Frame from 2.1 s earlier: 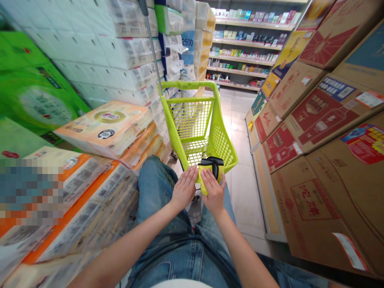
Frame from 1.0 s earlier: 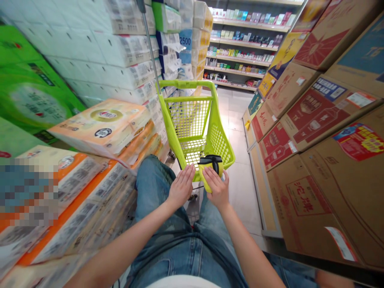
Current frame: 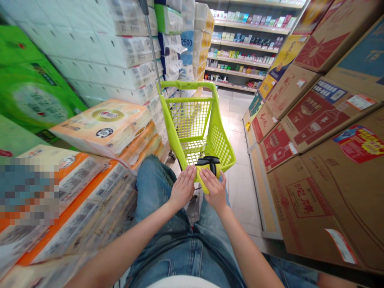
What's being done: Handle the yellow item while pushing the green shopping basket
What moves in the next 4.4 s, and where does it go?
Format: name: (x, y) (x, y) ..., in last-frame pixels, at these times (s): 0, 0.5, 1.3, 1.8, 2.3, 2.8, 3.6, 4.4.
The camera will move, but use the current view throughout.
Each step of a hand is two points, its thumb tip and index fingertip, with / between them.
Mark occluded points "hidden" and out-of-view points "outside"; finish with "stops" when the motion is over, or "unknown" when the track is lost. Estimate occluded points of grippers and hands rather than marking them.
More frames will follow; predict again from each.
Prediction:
yellow and black cleaning cloth: (209, 171) (235, 163) (236, 162) (208, 171) (235, 160) (209, 170) (209, 170) (214, 168)
right hand: (208, 186)/(199, 173) (234, 178)/(229, 162) (237, 177)/(230, 163) (204, 185)/(197, 170) (237, 175)/(230, 162) (207, 186)/(198, 173) (210, 185)/(201, 173) (214, 183)/(205, 171)

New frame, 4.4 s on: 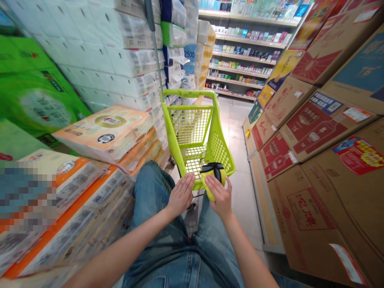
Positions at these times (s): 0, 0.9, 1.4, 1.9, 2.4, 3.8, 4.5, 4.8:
yellow and black cleaning cloth: (213, 177) (229, 172) (206, 178) (227, 173) (229, 174) (214, 176) (206, 178) (234, 169)
right hand: (213, 192)/(204, 180) (231, 186)/(222, 174) (199, 194)/(192, 179) (221, 187)/(216, 171) (229, 189)/(221, 175) (216, 193)/(207, 180) (203, 195)/(195, 180) (235, 185)/(228, 171)

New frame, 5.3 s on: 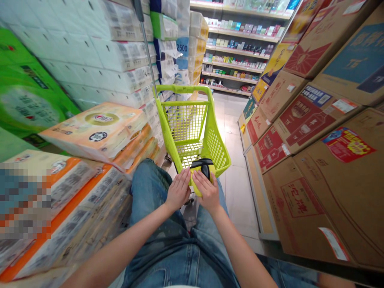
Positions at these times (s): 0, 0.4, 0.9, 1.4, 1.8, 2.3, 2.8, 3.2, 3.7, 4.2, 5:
yellow and black cleaning cloth: (202, 172) (231, 164) (212, 170) (207, 172) (227, 164) (201, 174) (230, 163) (202, 173) (228, 165) (210, 171) (217, 168)
right hand: (199, 188)/(190, 176) (229, 179)/(224, 166) (213, 184)/(205, 173) (200, 187)/(195, 173) (228, 178)/(220, 168) (194, 189)/(189, 175) (230, 178)/(225, 164) (195, 188)/(190, 174) (223, 180)/(220, 165) (215, 186)/(203, 174) (221, 184)/(211, 172)

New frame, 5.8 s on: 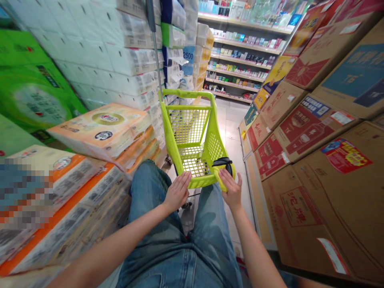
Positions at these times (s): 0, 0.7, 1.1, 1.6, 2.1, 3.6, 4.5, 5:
yellow and black cleaning cloth: (224, 170) (210, 174) (222, 170) (228, 168) (202, 177) (201, 177) (208, 175) (204, 177)
right hand: (225, 185)/(217, 173) (212, 191)/(203, 177) (215, 184)/(210, 169) (230, 183)/(222, 169) (196, 192)/(189, 177) (196, 194)/(189, 179) (211, 191)/(200, 177) (198, 193)/(193, 177)

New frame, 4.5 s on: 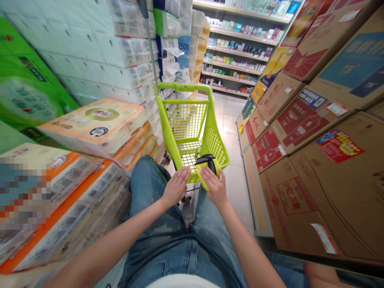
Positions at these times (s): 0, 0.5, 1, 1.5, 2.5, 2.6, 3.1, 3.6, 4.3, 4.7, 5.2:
yellow and black cleaning cloth: (208, 169) (203, 171) (227, 163) (201, 171) (225, 164) (228, 163) (207, 169) (201, 171) (207, 168) (212, 168) (200, 170)
right hand: (211, 185)/(200, 172) (199, 187)/(193, 172) (226, 178)/(220, 164) (200, 185)/(192, 170) (225, 179)/(222, 165) (227, 176)/(225, 163) (207, 184)/(203, 170) (196, 184)/(195, 169) (201, 181)/(200, 167) (215, 183)/(210, 170) (193, 186)/(191, 170)

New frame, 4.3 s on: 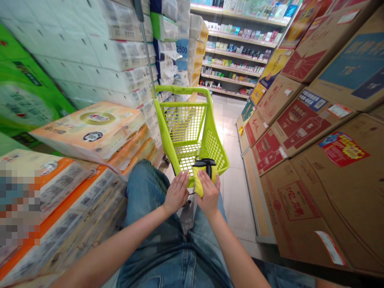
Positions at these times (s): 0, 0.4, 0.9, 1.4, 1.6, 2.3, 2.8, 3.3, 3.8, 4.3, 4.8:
yellow and black cleaning cloth: (205, 174) (210, 173) (197, 175) (227, 166) (198, 176) (211, 173) (225, 166) (198, 175) (223, 168) (221, 169) (196, 177)
right hand: (199, 187)/(197, 173) (214, 188)/(208, 175) (191, 192)/(188, 176) (224, 180)/(222, 167) (192, 188)/(190, 174) (202, 185)/(202, 171) (225, 179)/(221, 168) (191, 191)/(188, 175) (215, 181)/(217, 166) (221, 183)/(218, 169) (189, 194)/(187, 178)

